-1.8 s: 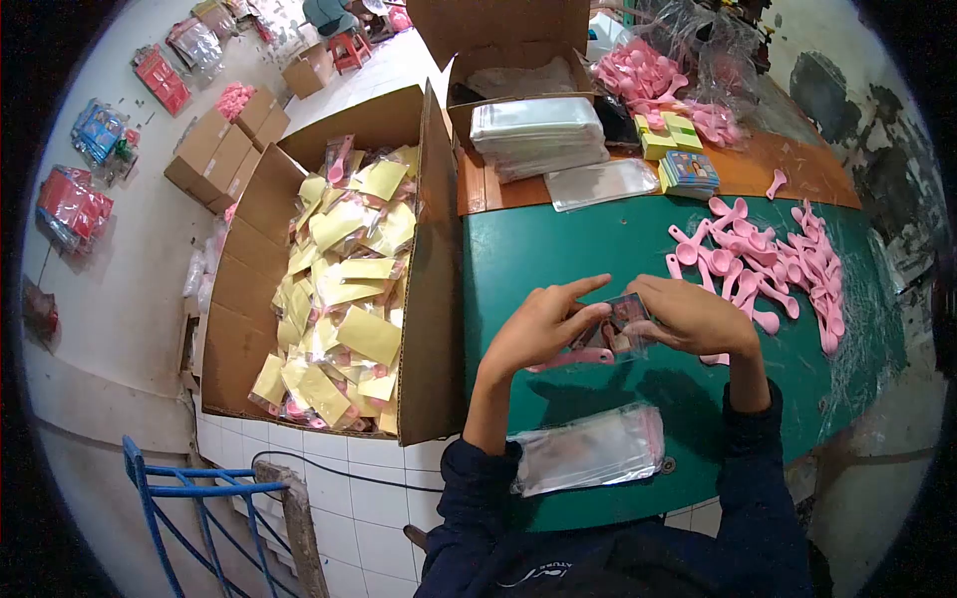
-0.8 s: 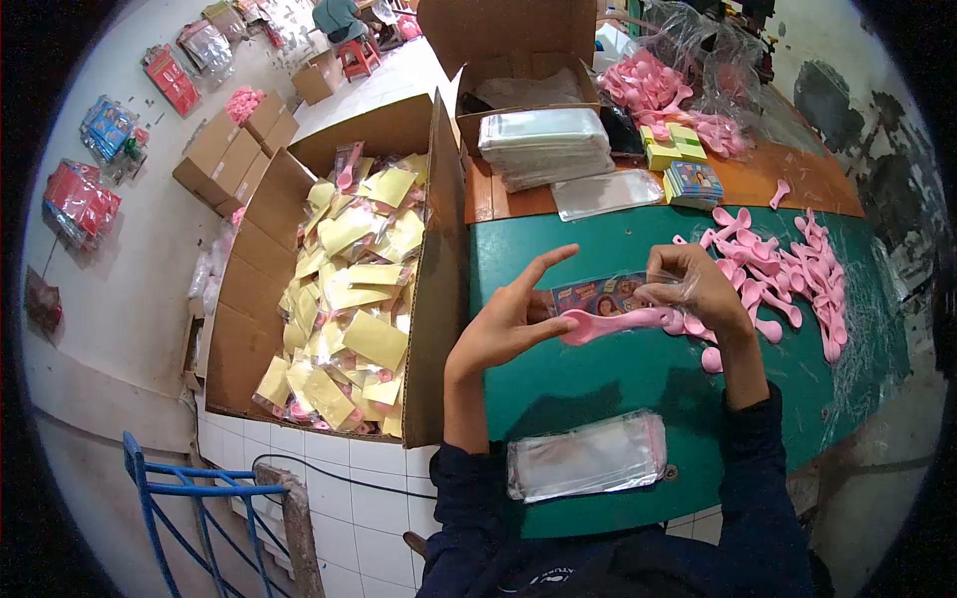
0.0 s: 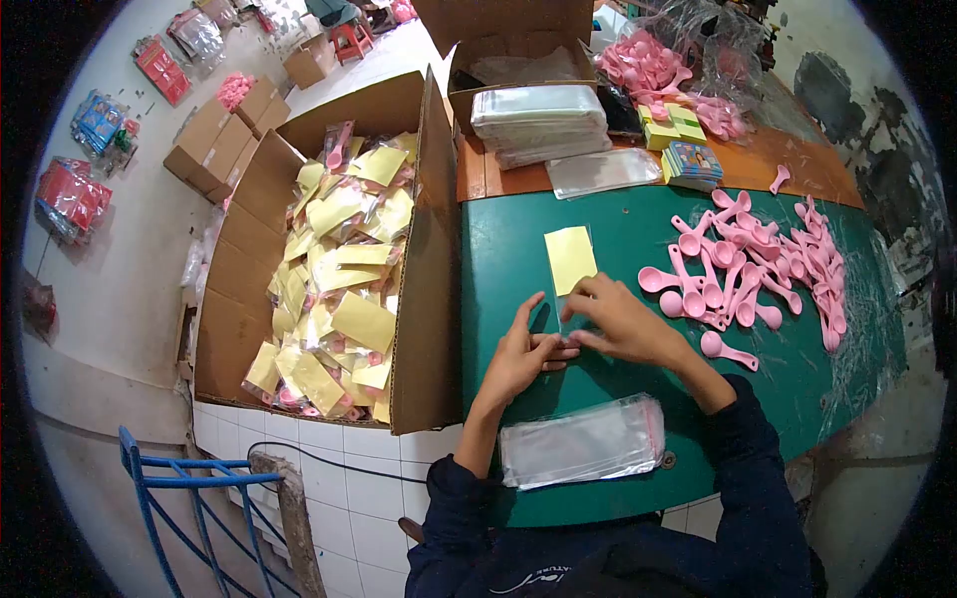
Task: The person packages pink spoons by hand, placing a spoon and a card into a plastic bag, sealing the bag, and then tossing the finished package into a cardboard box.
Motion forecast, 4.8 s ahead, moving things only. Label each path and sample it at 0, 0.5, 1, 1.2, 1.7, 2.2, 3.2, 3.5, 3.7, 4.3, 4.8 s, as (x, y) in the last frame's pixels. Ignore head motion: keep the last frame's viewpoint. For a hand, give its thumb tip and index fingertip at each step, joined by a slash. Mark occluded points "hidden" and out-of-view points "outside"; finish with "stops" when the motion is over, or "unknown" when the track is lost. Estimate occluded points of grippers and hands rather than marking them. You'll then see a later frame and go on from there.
clear bag with pink spoon and card: (571, 272) (571, 279) (570, 282) (570, 282) (570, 292) (570, 296) (569, 287) (568, 287) (568, 287) (522, 233) (522, 233)
clear plastic bag: (582, 441) (582, 441) (582, 441) (582, 441) (582, 441) (582, 441) (582, 441) (582, 441) (582, 441) (594, 439) (597, 413)
left hand: (555, 334)/(542, 297) (558, 322)/(547, 298) (551, 329)/(545, 304) (550, 329)/(544, 303) (553, 330)/(539, 297) (557, 333)/(569, 319) (564, 327)/(554, 329) (563, 326)/(548, 315) (565, 329)/(555, 307) (614, 410)/(607, 384) (615, 378)/(613, 373)
right hand: (578, 338)/(570, 319) (573, 356)/(574, 345) (577, 357)/(577, 340) (571, 359)/(572, 342) (562, 376)/(567, 364) (785, 241)/(783, 225) (600, 305)/(606, 303) (601, 304)/(606, 293) (598, 308)/(597, 293) (676, 276)/(681, 269) (689, 299)/(682, 287)

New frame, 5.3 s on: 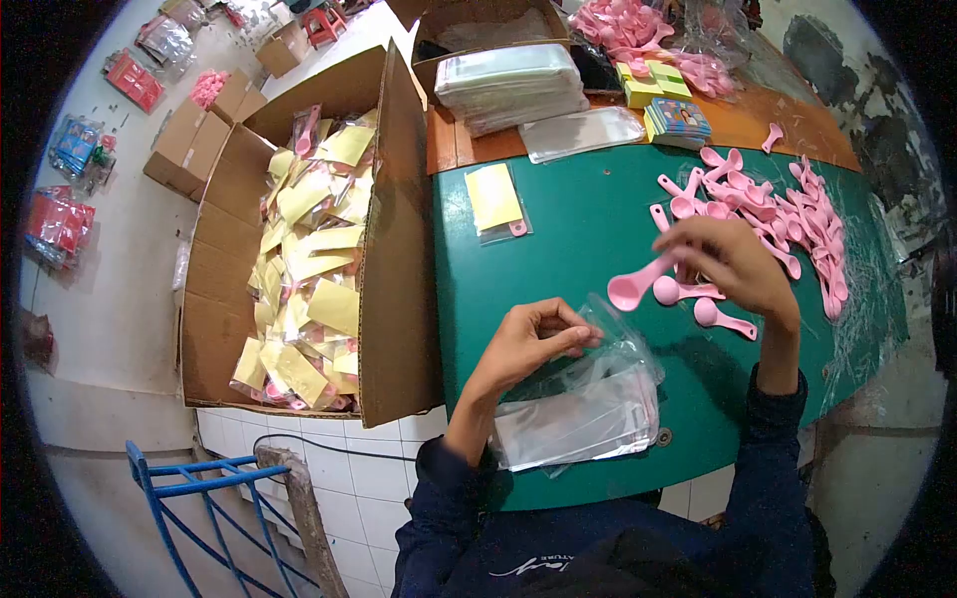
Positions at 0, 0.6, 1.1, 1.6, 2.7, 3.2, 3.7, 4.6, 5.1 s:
clear plastic bag: (580, 350) (571, 333) (554, 319) (561, 314) (559, 311) (581, 315) (586, 277) (569, 256) (568, 253)
pink plastic spoon: (643, 280) (596, 312) (546, 328) (551, 333) (544, 327) (570, 335) (580, 289) hidden hidden
picture card with yellow back: (677, 118) (677, 118) (671, 114) (641, 132) (621, 257) (601, 301) (589, 268) (564, 241) (564, 241)
left hand: (585, 326)/(585, 330) (582, 305)/(593, 293) (538, 291)/(549, 288) (552, 277)/(571, 277) (560, 264)/(572, 264) (586, 298)/(576, 257) (545, 292)/(538, 248) (556, 303)/(529, 265) (558, 312)/(532, 268)
right hand: (672, 264)/(672, 255) (614, 276)/(628, 252) (677, 100)/(677, 104) (671, 128)/(670, 114) (657, 242)/(656, 227) (615, 311)/(613, 294) (629, 269)/(633, 270) (595, 330)/(582, 304) (579, 336)/(582, 321)

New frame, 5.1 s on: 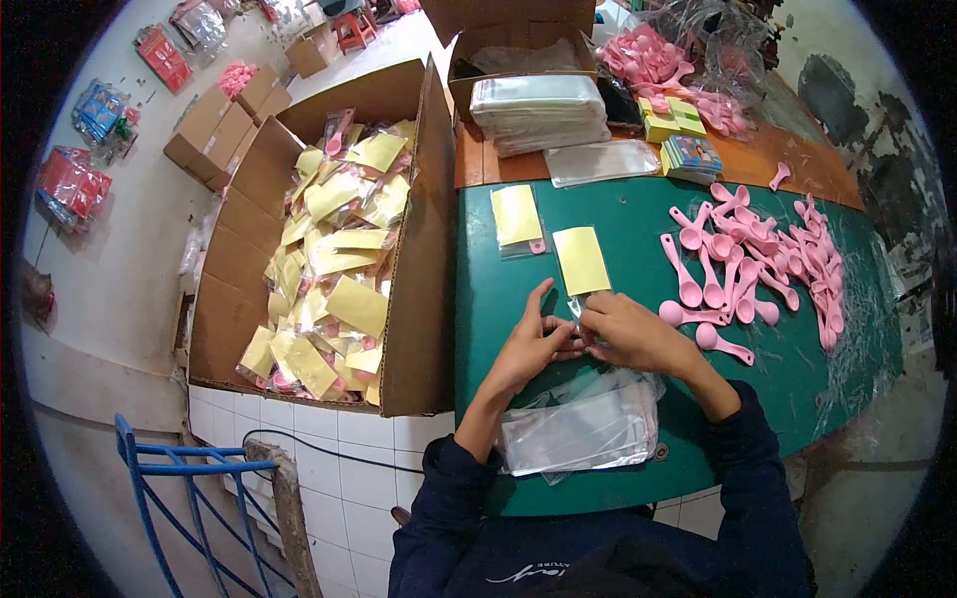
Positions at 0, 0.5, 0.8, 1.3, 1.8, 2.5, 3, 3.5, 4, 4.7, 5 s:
clear plastic bag: (583, 272) (583, 283) (584, 280) (587, 281) (583, 278) (584, 276) (542, 232) (530, 222) stops
pink plastic spoon: hidden (595, 308) (595, 304) (601, 304) (599, 308) (604, 307) (558, 263) (544, 252) stops
picture card with yellow back: (582, 260) (581, 268) (580, 264) (585, 267) (582, 271) (583, 269) (540, 225) (528, 216) stops
clear plastic bag: hidden hidden hidden hidden (590, 397) (590, 397) (590, 397) (599, 392) (599, 370) (591, 361) (587, 356)
pink plastic spoon: (682, 272) (682, 272) (682, 272) (682, 272) (682, 272) (682, 272) (678, 265) (696, 249) (677, 260) (648, 304) (634, 310)
left hand: (570, 326)/(548, 285) (575, 323)/(543, 278) (569, 323)/(546, 283) (570, 316)/(565, 288) (574, 325)/(564, 319) (570, 309)/(559, 300) (545, 270)/(534, 242) (618, 373)/(607, 353) (613, 350)/(609, 344) (604, 337)/(604, 321) (606, 331)/(607, 315)
right hand: (589, 349)/(592, 335) (628, 352)/(635, 339) (738, 234)/(741, 217) (616, 324)/(616, 306) (611, 316)/(616, 310) (614, 293)/(617, 290) (661, 250)/(668, 237) (714, 217)/(716, 211) (711, 228)/(719, 218) (669, 274)/(677, 258) (652, 280)/(660, 264)

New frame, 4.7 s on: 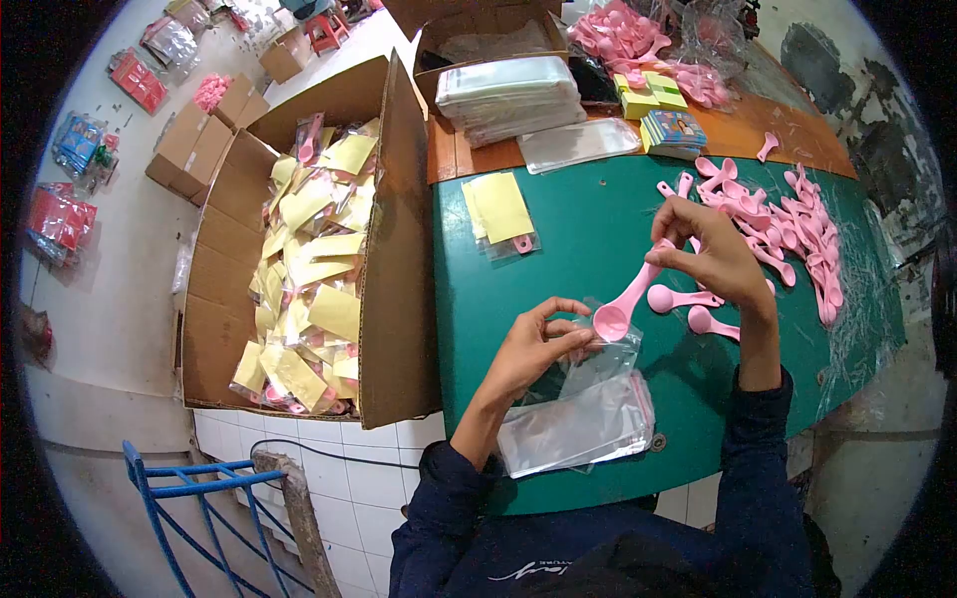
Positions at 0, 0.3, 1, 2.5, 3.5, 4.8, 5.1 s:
clear plastic bag: (576, 356) (571, 352) (544, 312) (559, 351) (575, 352) (551, 281) (556, 283)
pink plastic spoon: (631, 295) (616, 302) (555, 310) (549, 358) (567, 366) hidden hidden
picture card with yellow back: (676, 130) (676, 130) (676, 130) (620, 311) (589, 340) (551, 267) (554, 270)
left hand: (588, 330)/(588, 313) (590, 324)/(591, 306) (541, 297)/(568, 289) (570, 320)/(583, 323) (578, 335)/(555, 269) (529, 341)/(508, 290) (534, 334)/(520, 292)
right hand: (652, 260)/(661, 242) (634, 268)/(642, 249) (593, 344)/(575, 271) (655, 294)/(653, 274) (597, 342)/(606, 325) (548, 355)/(549, 337) (551, 361)/(557, 346)

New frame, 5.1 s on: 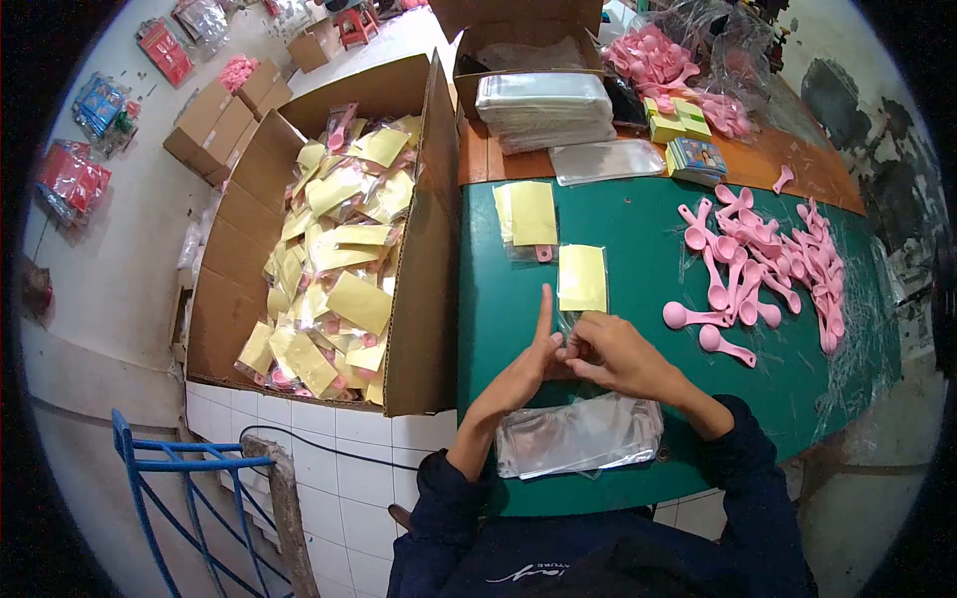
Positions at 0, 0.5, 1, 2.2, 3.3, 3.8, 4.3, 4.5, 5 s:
clear plastic bag: (582, 290) (589, 305) (587, 302) (581, 293) (585, 224) stops
pink plastic spoon: hidden hidden (603, 328) (606, 324) (613, 244) stops
picture card with yellow back: (582, 278) (588, 294) (587, 287) (579, 288) (581, 219) stops
clear plastic bag: hidden hidden (588, 409) (588, 409) (593, 383) (592, 383) (588, 381) (589, 365) (580, 361)
pink plastic spoon: (692, 315) (692, 315) (692, 315) (692, 315) (690, 314) (703, 275) (645, 339) stops
left hand: (558, 337)/(545, 297) (574, 349)/(559, 295) (564, 341)/(583, 314) (571, 333)/(559, 331) (601, 373)/(596, 339) (590, 372)/(588, 351) (586, 363)/(596, 338) (578, 347)/(586, 327) (587, 354)/(586, 336)
right hand: (572, 365)/(579, 351) (590, 388)/(595, 375) (798, 269)/(798, 259) (613, 310)/(615, 314) (701, 313)/(698, 290) (715, 293)/(711, 279) (663, 319)/(663, 302) (658, 318)/(660, 301) (663, 310)/(664, 294)

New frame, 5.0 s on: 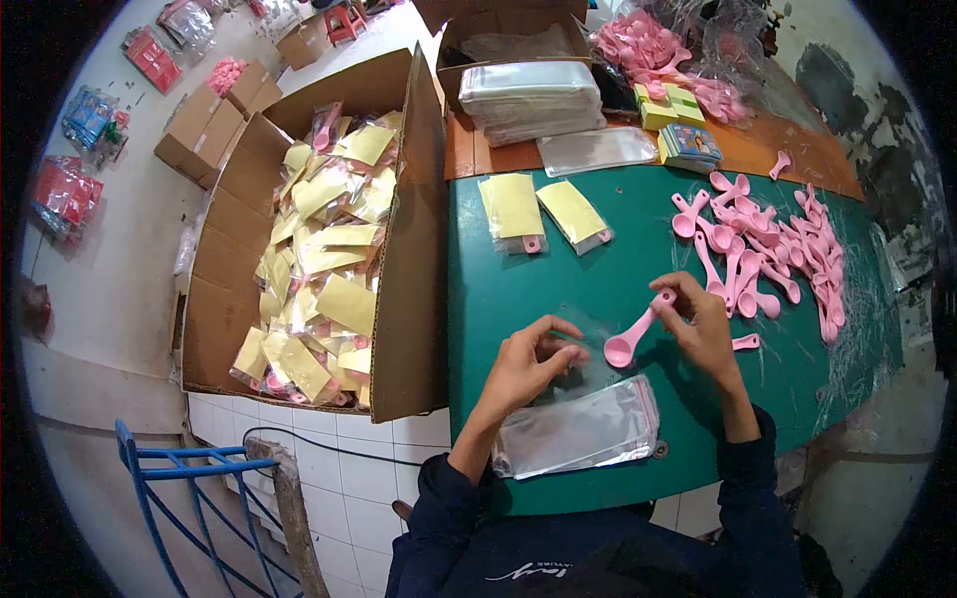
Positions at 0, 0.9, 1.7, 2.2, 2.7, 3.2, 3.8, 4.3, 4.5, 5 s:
clear plastic bag: (571, 359) (586, 365) (573, 341) (577, 366) (603, 381) (593, 337) (604, 290) (576, 317) stops
pink plastic spoon: (637, 330) (620, 352) (554, 368) (561, 382) (585, 394) (591, 351) (599, 293) hidden hidden hidden
picture card with yellow back: (691, 144) (691, 144) (687, 143) (635, 313) (637, 346) (600, 309) (600, 267) (576, 297) stops
left hand: (579, 351)/(577, 333) (593, 357)/(608, 346) (546, 317)/(577, 310) (570, 337)/(586, 339) (614, 353)/(627, 324) (554, 342)/(555, 293) (537, 315)/(525, 279) (557, 354)/(542, 306) (562, 359)/(543, 306) (557, 352)/(531, 299)
right hand: (657, 305)/(658, 288) (642, 326)/(651, 299) (705, 128)/(714, 120) (664, 305)/(670, 289) (653, 363)/(666, 340) (629, 324)/(647, 313) (618, 302)/(621, 278) (593, 392)/(587, 367) (587, 397)/(585, 372) (572, 393)/(576, 374)

